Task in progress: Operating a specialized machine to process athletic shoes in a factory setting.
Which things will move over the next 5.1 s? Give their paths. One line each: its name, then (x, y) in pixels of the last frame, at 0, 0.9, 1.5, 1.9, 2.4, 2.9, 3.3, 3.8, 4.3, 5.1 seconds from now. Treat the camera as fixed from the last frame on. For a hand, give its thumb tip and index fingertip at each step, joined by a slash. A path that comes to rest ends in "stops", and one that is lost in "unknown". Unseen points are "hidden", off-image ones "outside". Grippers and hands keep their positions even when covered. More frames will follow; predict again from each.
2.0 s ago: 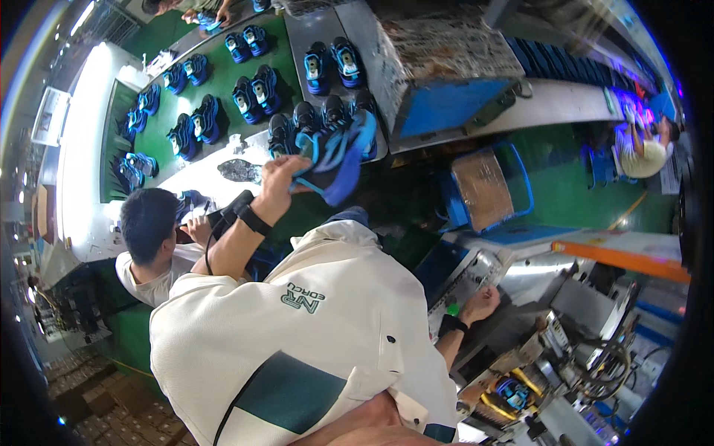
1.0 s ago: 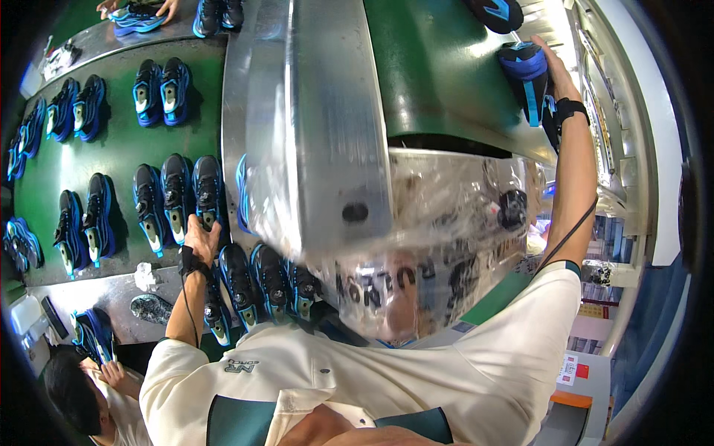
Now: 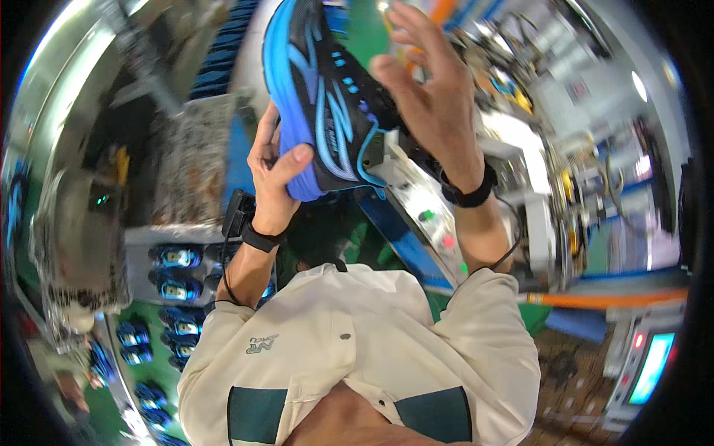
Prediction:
black and blue athletic shoe: hidden (533, 169) (482, 166) (390, 176) (307, 285) (181, 314) stops
black and blue athletic shoe: (324, 100) (555, 259) (526, 171) (527, 158) (524, 167) stops
black and blue athletic shoe: hidden hidden hidden hidden hidden hidden (17, 203) (19, 203) hidden (475, 152)
left hand: (310, 148)/(282, 95) (536, 181)/(528, 171) (463, 159)/(465, 148) (385, 192)/(378, 190) (302, 314)/(303, 310) (185, 320)/(188, 331) (181, 321)/(175, 331) (178, 315)/(166, 319) (179, 296)/(170, 290) (466, 151)/(463, 136)
right hand: (359, 76)/(383, 26) (562, 262)/(571, 266) (534, 161)/(543, 165) (514, 161)/(518, 157) (422, 194)/(420, 188) (249, 53)/(244, 47) unknown

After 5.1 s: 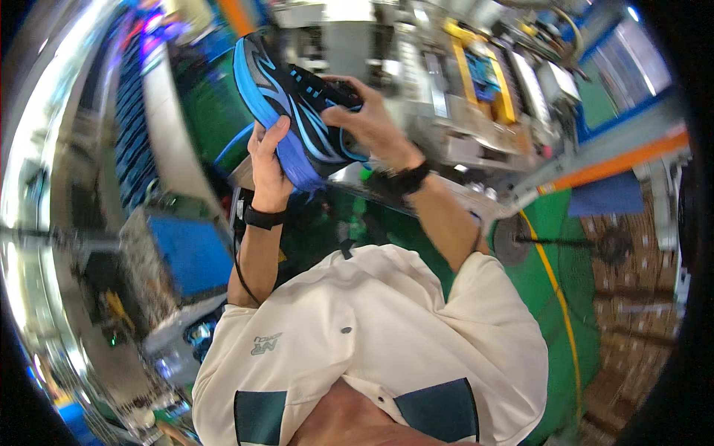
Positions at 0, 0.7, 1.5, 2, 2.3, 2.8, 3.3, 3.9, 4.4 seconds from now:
black and blue athletic shoe: (482, 76) (450, 46) (292, 98) (298, 248) (266, 340) (224, 372) hidden hidden hidden
black and blue athletic shoe: (296, 111) (532, 113) (439, 60) (435, 53) (435, 53) hidden hidden hidden hidden
black and blue athletic shoe: hidden hidden hidden hidden hidden hidden (42, 285) (46, 294) (55, 323)
left hand: (283, 121)/(284, 102) (459, 58)/(444, 49) (271, 144)/(267, 140) (296, 273)/(294, 273) (273, 359)/(276, 355) (234, 363)/(236, 371) (227, 361)/(218, 371) (229, 366)/(223, 374) (236, 368)/(231, 374)
right hand: (329, 114)/(332, 82) (539, 124)/(555, 120) (435, 45)/(455, 39) (355, 157)/(350, 153) (340, 138)/(336, 132) (59, 238)/(55, 241) (38, 252)/(33, 241) (51, 282)/(39, 264) (58, 310)/(47, 304)

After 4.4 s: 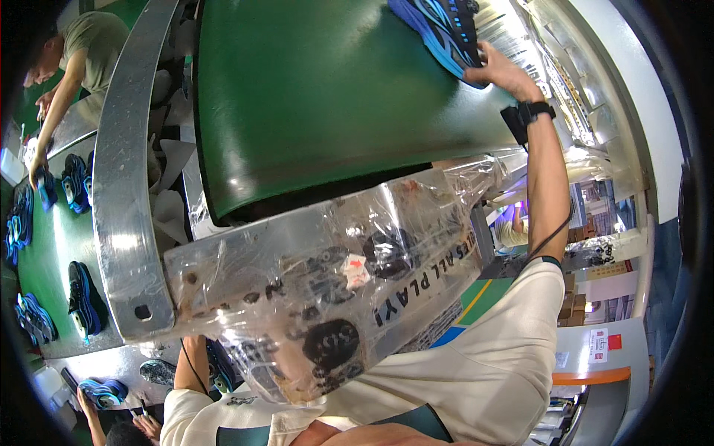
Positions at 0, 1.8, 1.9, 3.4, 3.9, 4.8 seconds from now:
black and blue athletic shoe: hidden outside outside (374, 439) (202, 288) (165, 157)
black and blue athletic shoe: (444, 33) outside outside (437, 443) stops
left hand: (207, 280)/(197, 265) outside outside (350, 437)/(345, 428) (186, 300)/(175, 285) (182, 184)/(168, 169)
right hand: (456, 65)/(463, 38) outside outside (393, 413)/(395, 410) (518, 332)/(525, 328) (438, 6)/outside

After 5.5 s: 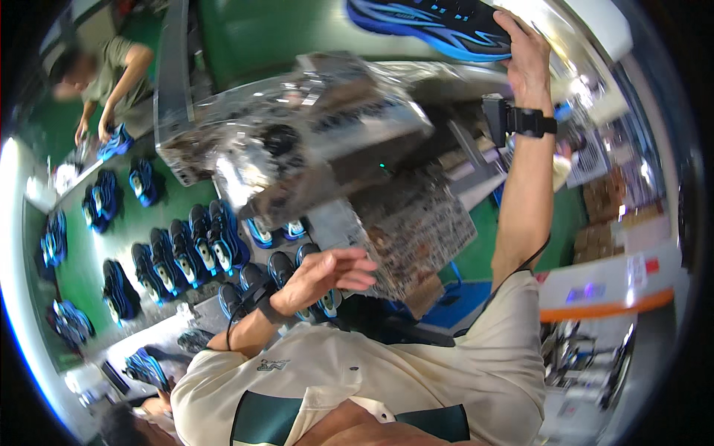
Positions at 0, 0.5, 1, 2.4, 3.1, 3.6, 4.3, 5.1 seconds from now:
black and blue athletic shoe: (486, 410) (486, 410) (486, 410) (436, 352) (300, 317) (229, 211) hidden hidden
black and blue athletic shoe: (433, 25) (492, 341) (476, 435) (496, 416) (496, 416) hidden hidden hidden
black and blue athletic shoe: hidden hidden hidden hidden hidden (494, 59) outside (514, 344)
left hand: (330, 256)/(367, 251) (495, 354)/(500, 341) (491, 435)/(494, 425) (452, 375)/(452, 368) (295, 357)/(294, 351) (247, 239)/(236, 233) (241, 225)/(232, 212) (487, 318)/(508, 318)
right hand: (495, 16)/(495, 9) (546, 372)/(545, 348) outside (480, 404)/(479, 404) (452, 360)/(454, 357) (549, 223)/(550, 218) outside (572, 308)/(576, 287)

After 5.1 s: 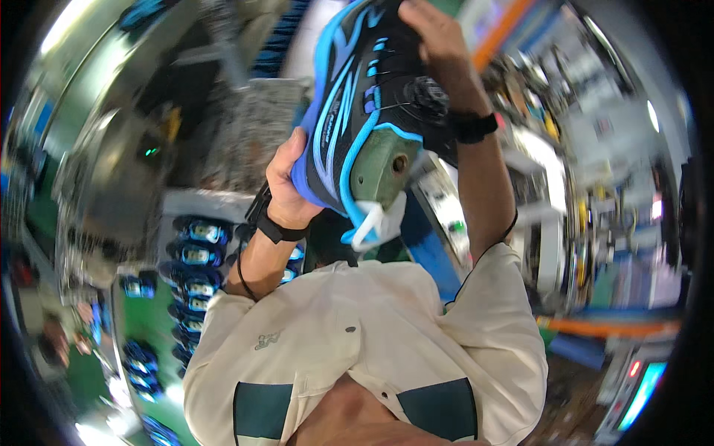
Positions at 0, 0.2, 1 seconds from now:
black and blue athletic shoe: (368, 111) (454, 145) (568, 285)
left hand: (285, 131)/(337, 102) (429, 158)/(428, 127) (554, 201)/(545, 188)
right hand: (392, 11)/outside (499, 161)/(490, 140) (570, 295)/(575, 299)

